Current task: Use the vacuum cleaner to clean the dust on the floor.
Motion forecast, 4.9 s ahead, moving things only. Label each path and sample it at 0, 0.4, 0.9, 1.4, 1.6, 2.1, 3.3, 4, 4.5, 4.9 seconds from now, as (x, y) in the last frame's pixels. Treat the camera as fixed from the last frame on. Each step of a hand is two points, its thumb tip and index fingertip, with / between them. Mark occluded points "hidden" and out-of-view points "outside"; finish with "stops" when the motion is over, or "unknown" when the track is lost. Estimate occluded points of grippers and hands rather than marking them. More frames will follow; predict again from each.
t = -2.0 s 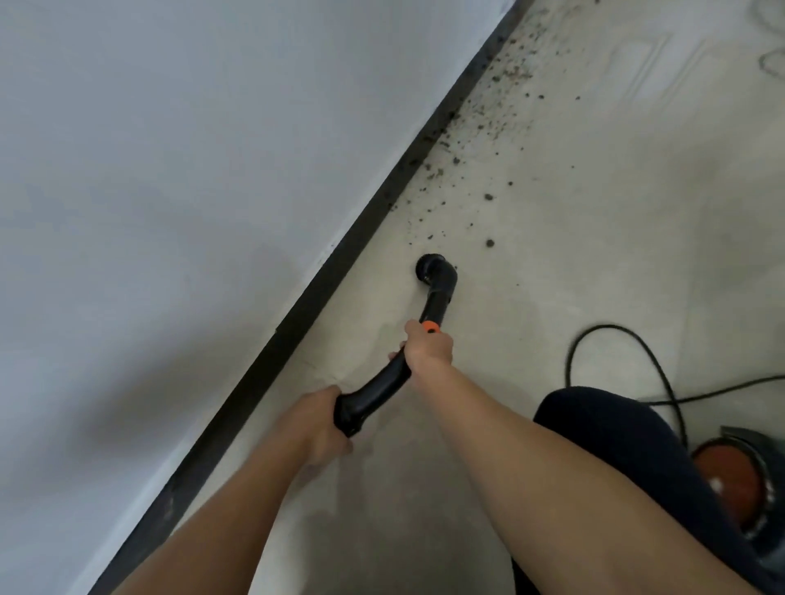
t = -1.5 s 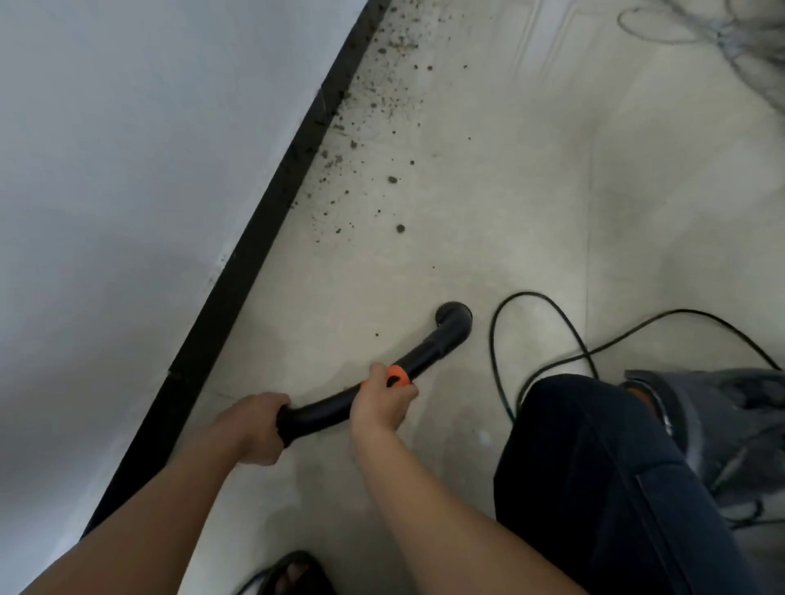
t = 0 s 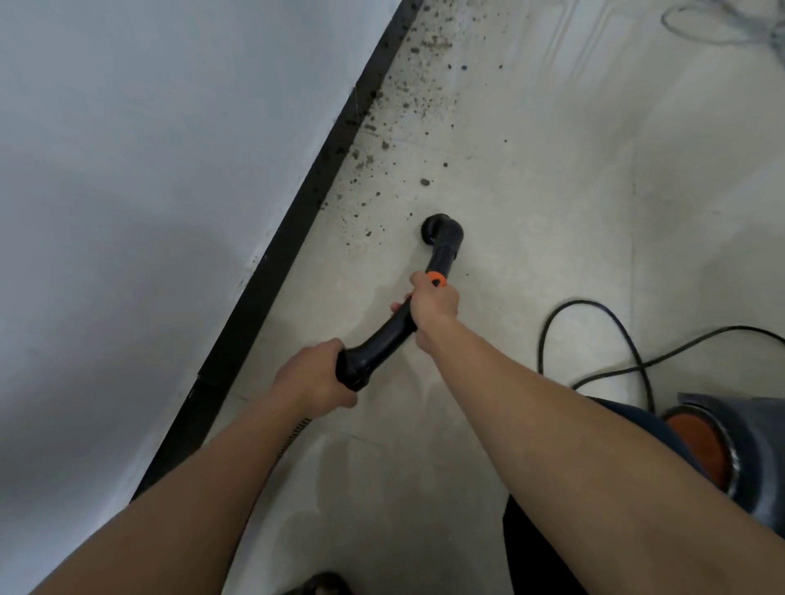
black vacuum wand with orange collar and hose: (433, 282) (397, 275) (356, 304) (368, 265) (351, 246) (340, 301) (456, 209) (410, 327) (469, 283) (487, 213)
left hand: (354, 401)/(348, 366) (310, 401)/(308, 361) (322, 451)/(308, 424) (329, 382)/(317, 361) (336, 366)/(317, 347) (297, 429)/(285, 404) (404, 303)/(393, 284) (305, 405)/(318, 383) (379, 369)/(382, 344) (419, 299)/(414, 283)
right hand: (412, 280)/(416, 287) (375, 273)/(386, 281) (337, 305)/(350, 311) (347, 266)/(349, 279) (334, 253)/(339, 265) (318, 300)/(326, 311) (437, 211)/(437, 223) (382, 318)/(386, 327) (446, 277)/(443, 287) (466, 216)/(467, 228)

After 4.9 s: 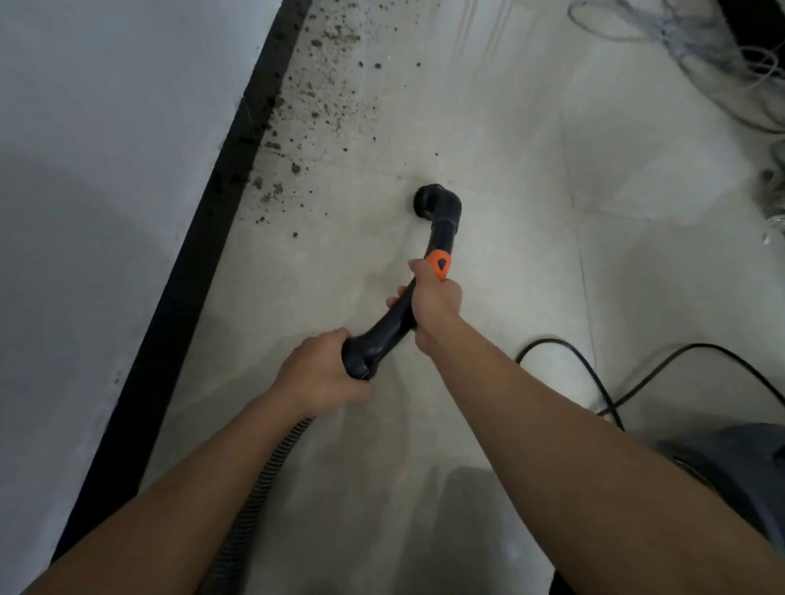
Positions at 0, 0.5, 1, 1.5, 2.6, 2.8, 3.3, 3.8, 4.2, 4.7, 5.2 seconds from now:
black vacuum wand with orange collar and hose: (437, 265) (445, 193) (386, 258) (337, 291) (285, 309) (263, 302) (275, 282) (286, 168) (286, 171) (312, 190) (326, 240)
left hand: (368, 391)/(357, 364) (395, 309)/(382, 283) (328, 408)/(322, 381) (283, 466)/(276, 436) (239, 465)/(229, 427) (230, 458)/(213, 429) (242, 429)/(223, 401) (265, 287)/(246, 272) (270, 298)/(248, 279) (293, 320)/(273, 300) (284, 370)/(270, 343)
right hand: (411, 267)/(414, 281) (423, 198)/(431, 214) (361, 263)/(367, 277) (307, 295)/(317, 311) (251, 310)/(262, 328) (232, 304)/(244, 319) (247, 285)/(256, 302) (264, 172)/(272, 191) (263, 181)/(273, 197) (286, 195)/(297, 213) (297, 239)/(309, 259)

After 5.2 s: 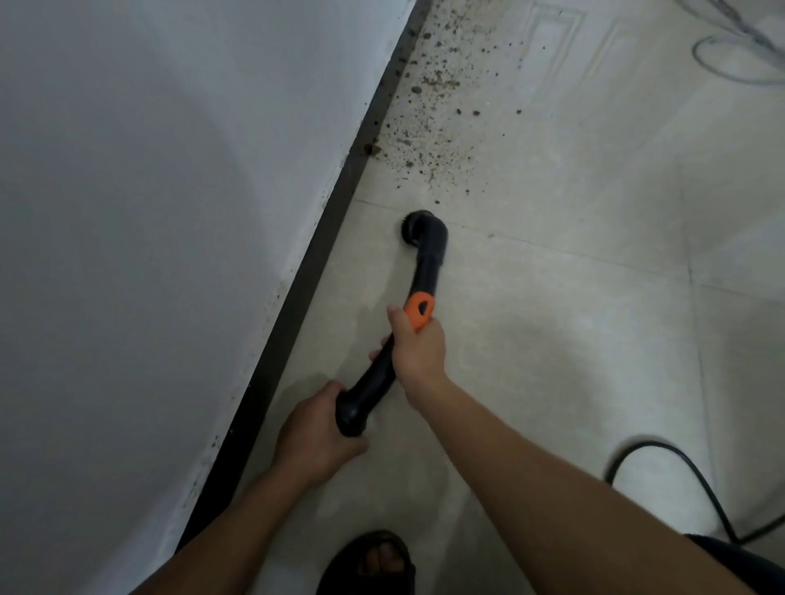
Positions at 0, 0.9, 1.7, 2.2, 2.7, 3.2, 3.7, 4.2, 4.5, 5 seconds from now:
black vacuum wand with orange collar and hose: (418, 310) (477, 267) (541, 213) (601, 191) (497, 287) (417, 284) (487, 201) (443, 217) (416, 231) (399, 186)
left hand: (365, 447)/(352, 413) (415, 376)/(405, 347) (463, 313)/(454, 286) (522, 280)/(515, 261) (408, 362)/(418, 332) (361, 388)/(366, 351) (439, 287)/(425, 272) (421, 321)/(407, 309) (398, 333)/(383, 319) (381, 280)/(365, 268)
right hand: (389, 306)/(397, 325) (453, 265)/(452, 280) (513, 206)/(506, 224) (574, 186)/(568, 205) (516, 246)/(513, 256) (425, 233)/(424, 242) (483, 171)/(481, 184) (427, 187)/(429, 199) (402, 196)/(399, 215) (387, 155)/(387, 171)

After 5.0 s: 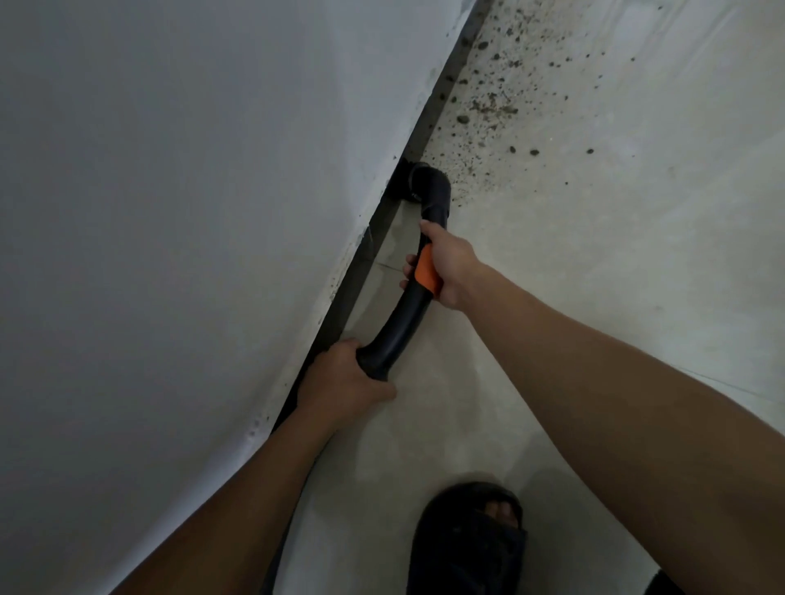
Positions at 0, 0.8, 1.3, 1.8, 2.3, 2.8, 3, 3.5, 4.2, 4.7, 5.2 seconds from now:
black vacuum wand with orange collar and hose: (427, 270) (410, 309) (454, 281) (467, 254) (465, 234) (409, 376) (465, 327) (522, 231) (575, 261) (667, 220) (583, 213)
left hand: (394, 392)/(377, 369) (382, 435)/(367, 410) (415, 401)/(402, 378) (436, 377)/(418, 361) (433, 352)/(416, 337) (364, 510)/(364, 465) (404, 448)/(397, 417) (479, 345)/(464, 326) (494, 343)/(487, 319) (577, 301)/(568, 277) (548, 285)/(540, 271)
right hand: (416, 226)/(415, 245) (403, 267)/(406, 276) (449, 240)/(449, 252) (458, 217)/(459, 231) (450, 199)/(454, 212) (404, 330)/(410, 337) (459, 288)/(462, 297) (508, 199)/(511, 209) (574, 224)/(568, 240) (661, 188)/(654, 209) (575, 175)/(572, 190)

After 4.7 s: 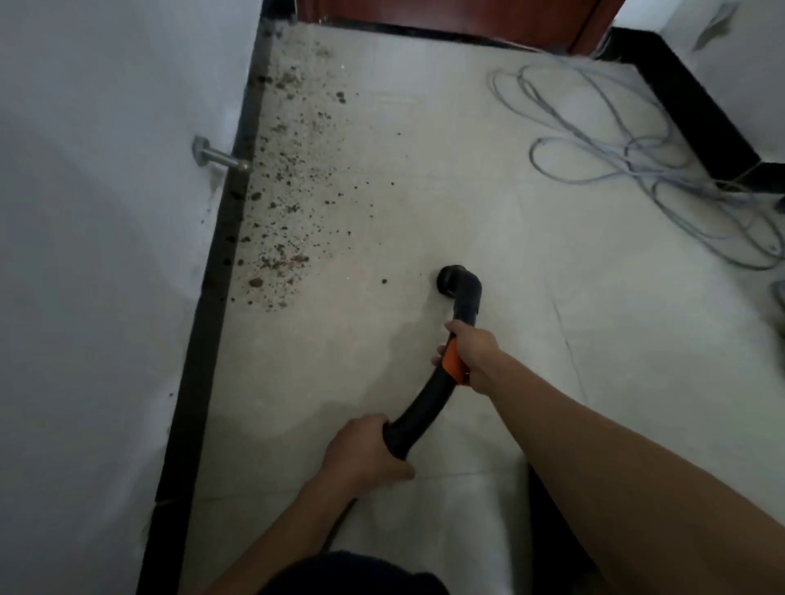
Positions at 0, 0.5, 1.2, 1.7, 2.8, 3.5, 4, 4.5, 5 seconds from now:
black vacuum wand with orange collar and hose: (455, 359) (390, 369) (316, 402) (275, 392) (313, 366) (279, 351) (270, 339) (263, 391) (349, 348)
left hand: (411, 473)/(395, 450) (383, 459)/(370, 449) (325, 494)/(312, 476) (288, 468)/(270, 469) (308, 431)/(295, 424) (276, 417)/(259, 417) (273, 397)/(255, 397) (267, 465)/(254, 453) (322, 400)/(315, 386)
right hand: (442, 326)/(446, 338) (372, 333)/(376, 341) (298, 362)/(305, 367) (251, 354)/(263, 365) (296, 323)/(308, 337) (257, 313)/(274, 326) (241, 302)/(258, 317) (236, 350)/(254, 359) (347, 309)/(353, 321)

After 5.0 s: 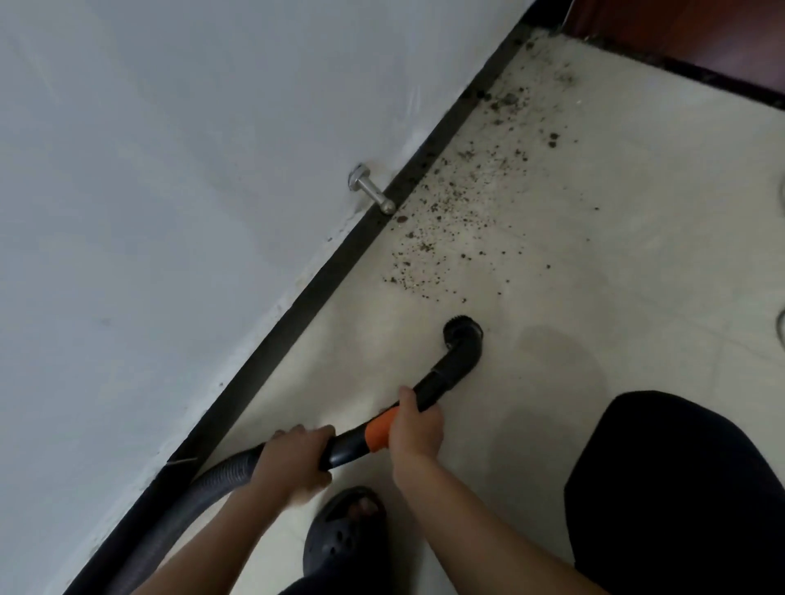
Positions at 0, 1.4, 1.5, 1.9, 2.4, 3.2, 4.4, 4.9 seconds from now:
black vacuum wand with orange collar and hose: (383, 428) (366, 369) (351, 399) (406, 331) (417, 402) (525, 350) (458, 337) (439, 290)
left hand: (327, 463)/(332, 444) (326, 427)/(325, 412) (307, 455)/(307, 439) (371, 393)/(370, 378) (368, 439)/(370, 424) (477, 390)/(479, 372) (416, 389)/(412, 369) (393, 387)/(382, 360)
right hand: (404, 389)/(407, 398) (372, 328)/(373, 340) (361, 363)/(361, 372) (405, 291)/(409, 304) (437, 363)/(435, 373) (538, 314)/(535, 326) (457, 298)/(461, 314) (416, 287)/(426, 291)

